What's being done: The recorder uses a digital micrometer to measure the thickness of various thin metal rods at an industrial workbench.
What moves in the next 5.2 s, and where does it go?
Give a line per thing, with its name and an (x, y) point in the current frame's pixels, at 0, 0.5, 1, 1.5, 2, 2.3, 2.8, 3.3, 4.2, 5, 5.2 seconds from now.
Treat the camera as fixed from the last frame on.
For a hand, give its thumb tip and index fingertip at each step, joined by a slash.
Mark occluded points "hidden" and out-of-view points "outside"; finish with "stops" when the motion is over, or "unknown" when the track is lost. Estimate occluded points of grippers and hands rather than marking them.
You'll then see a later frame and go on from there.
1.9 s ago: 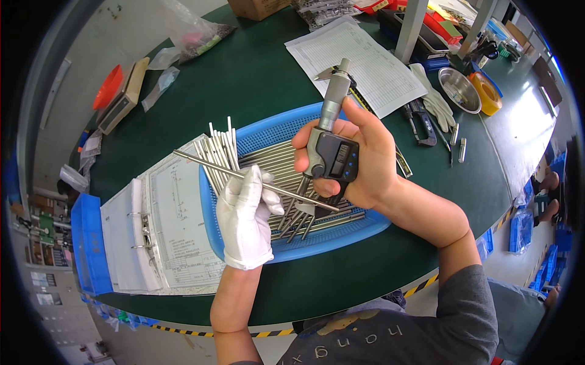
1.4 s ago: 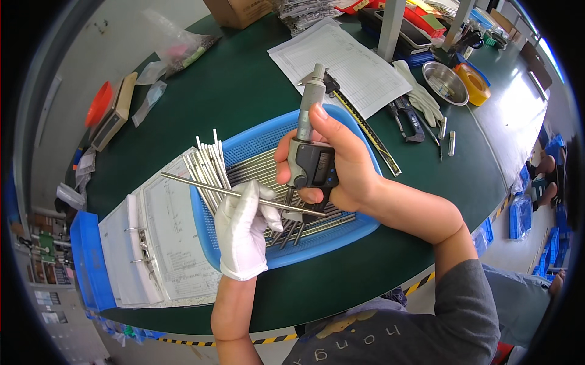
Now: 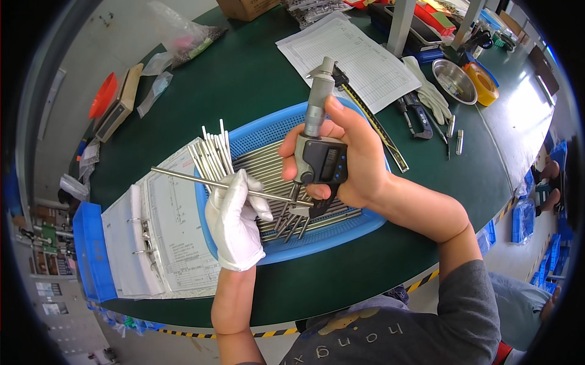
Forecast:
digital micrometer: (319, 154) (316, 156) (320, 154) (317, 156) (314, 157) (359, 96) (418, 72) (378, 93) (327, 154) (322, 158) (321, 159)
left hand: (235, 178)/(251, 181) (230, 176)/(249, 184) (225, 175)/(245, 183) (216, 177)/(235, 183) (216, 176)/(233, 183) (232, 172)/(248, 189) (291, 182)/(269, 205) (240, 192)/(235, 207) (195, 180)/(222, 184) (202, 182)/(230, 188) (202, 181)/(231, 188)
right hand: (335, 93)/(288, 151) (330, 94)/(286, 154) (331, 91)/(290, 154) (332, 93)/(285, 154) (327, 91)/(285, 157) (381, 45)/(321, 82) (445, 35)/(389, 37) (405, 44)/(342, 65) (338, 95)/(294, 146) (338, 96)/(292, 155) (331, 96)/(292, 157)

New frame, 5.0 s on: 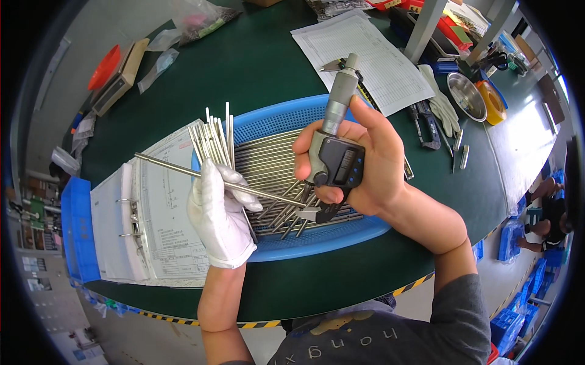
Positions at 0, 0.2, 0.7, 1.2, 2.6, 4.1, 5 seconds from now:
thin metal rod: (219, 182) (220, 181) (222, 183) (220, 185) (241, 185) (263, 199) (280, 203)
left hand: (200, 167)/(230, 177) (201, 167)/(231, 177) (199, 168)/(228, 179) (199, 168)/(226, 178) (228, 167)/(254, 179) (207, 170)/(239, 183) (207, 170)/(245, 188)

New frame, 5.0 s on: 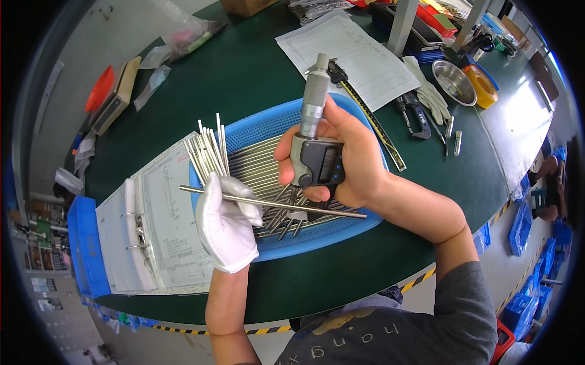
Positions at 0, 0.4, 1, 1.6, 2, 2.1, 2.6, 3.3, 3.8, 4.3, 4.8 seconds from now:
digital micrometer: (316, 155) (318, 153) (318, 153) (318, 153) (317, 153) (318, 151) (318, 145) (320, 145) (324, 143) (320, 145) (315, 149)
thin metal rod: (272, 204) (284, 204) (297, 207) (310, 210) (316, 208) (320, 207) (313, 198) (201, 195) (250, 187) stops
left hand: (202, 178)/(238, 192) (219, 176)/(255, 191) (220, 177)/(259, 191) (216, 175)/(250, 191) (234, 177)/(266, 185) (240, 181)/(251, 175) (318, 203)/(327, 193) (169, 186)/(192, 182) (218, 172)/(238, 174) (218, 172)/(239, 174) (260, 178)/(273, 184)
right hand: (328, 91)/(283, 153) (328, 91)/(288, 154) (331, 91)/(284, 152) (328, 93)/(283, 150) (330, 87)/(288, 153) (331, 85)/(289, 148) (339, 84)/(292, 137) (334, 92)/(289, 137) (339, 90)/(293, 133) (338, 85)/(289, 139) (336, 86)/(283, 142)

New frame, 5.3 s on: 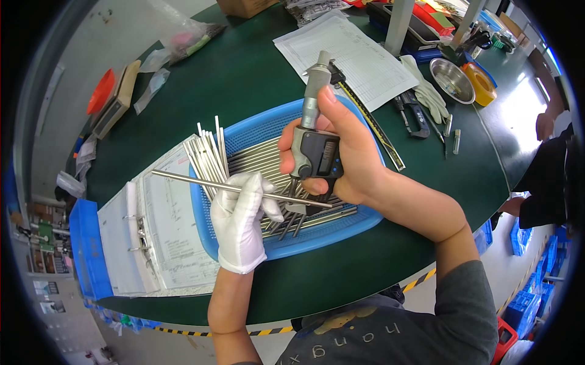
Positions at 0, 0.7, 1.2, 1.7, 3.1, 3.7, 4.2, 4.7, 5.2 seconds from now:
digital micrometer: (315, 149) (314, 150) (311, 153) (313, 154) (310, 156) (383, 75) (400, 76) (321, 142) (322, 143)
thin metal rod: (241, 191) (231, 190) (225, 191) (224, 191) hidden (242, 171) hidden hidden hidden
left hand: (249, 178)/(265, 185) (241, 176)/(261, 186) (234, 176)/(253, 186) (229, 176)/(247, 186) unknown
right hand: (329, 84)/(286, 145) (328, 85)/(284, 148) (328, 88)/(280, 148) (329, 85)/(283, 153) (321, 91)/(279, 157) (411, 34)/(353, 47) (429, 38)/(369, 43) (338, 81)/(289, 127) (336, 90)/(291, 134)

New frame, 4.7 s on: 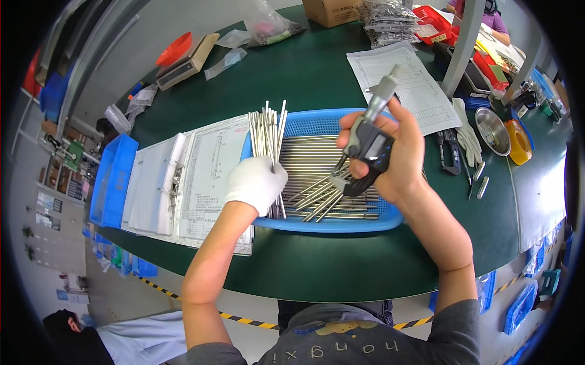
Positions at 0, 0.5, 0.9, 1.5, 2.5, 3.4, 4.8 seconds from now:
digital micrometer: (368, 142) (369, 145) (367, 148) (364, 147) stops
thin metal rod: hidden (273, 149) (268, 152) (269, 155) (271, 161) (272, 164) (291, 171)
left hand: (278, 163)/(270, 175) (268, 138)/(286, 149) (267, 145)/(283, 153) (266, 147)/(281, 155) (266, 151)/(281, 160) (262, 147)/(282, 160) (285, 152)/(304, 170)
right hand: (394, 98)/(347, 122) (391, 106)/(346, 130) (387, 108)/(345, 134) (386, 101)/(340, 140) (386, 102)/(332, 139) (385, 101)/(331, 140) (384, 102)/(336, 142)

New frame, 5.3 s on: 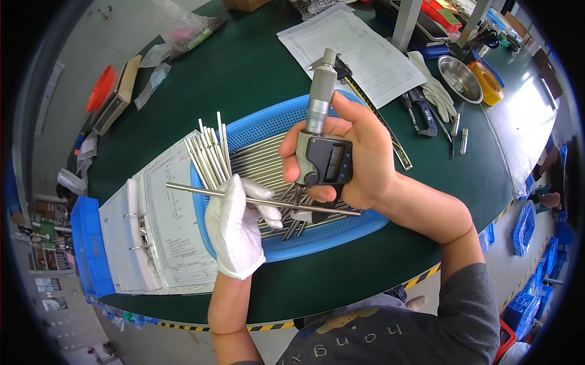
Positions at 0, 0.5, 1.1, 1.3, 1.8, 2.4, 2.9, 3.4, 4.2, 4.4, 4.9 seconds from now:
digital micrometer: (323, 155) (321, 155) (322, 155) (324, 153) (323, 149) (321, 149) (331, 140) (328, 149) (323, 149) (323, 150) (319, 151)
thin metal rod: (262, 202) (270, 205) (287, 206) (300, 208) (314, 203) (317, 202) (296, 201) (234, 192) (261, 197) (265, 201) (256, 200)
left hand: (226, 181)/(261, 192) (205, 180)/(241, 191) (208, 178)/(243, 191) (218, 178)/(255, 191) (226, 185)/(220, 179) (317, 194)/(308, 196) (309, 186)/(298, 189) (201, 180)/(227, 184) (255, 189)/(270, 188) (272, 191)/(278, 192) (256, 190)/(266, 194)
right hand: (337, 89)/(289, 151) (336, 87)/(288, 153) (334, 86)/(290, 158) (337, 87)/(288, 152) (337, 83)/(291, 144) (337, 88)/(300, 137) (348, 86)/(306, 129) (340, 94)/(295, 139) (337, 88)/(294, 145) (335, 86)/(291, 147) (331, 91)/(285, 147)

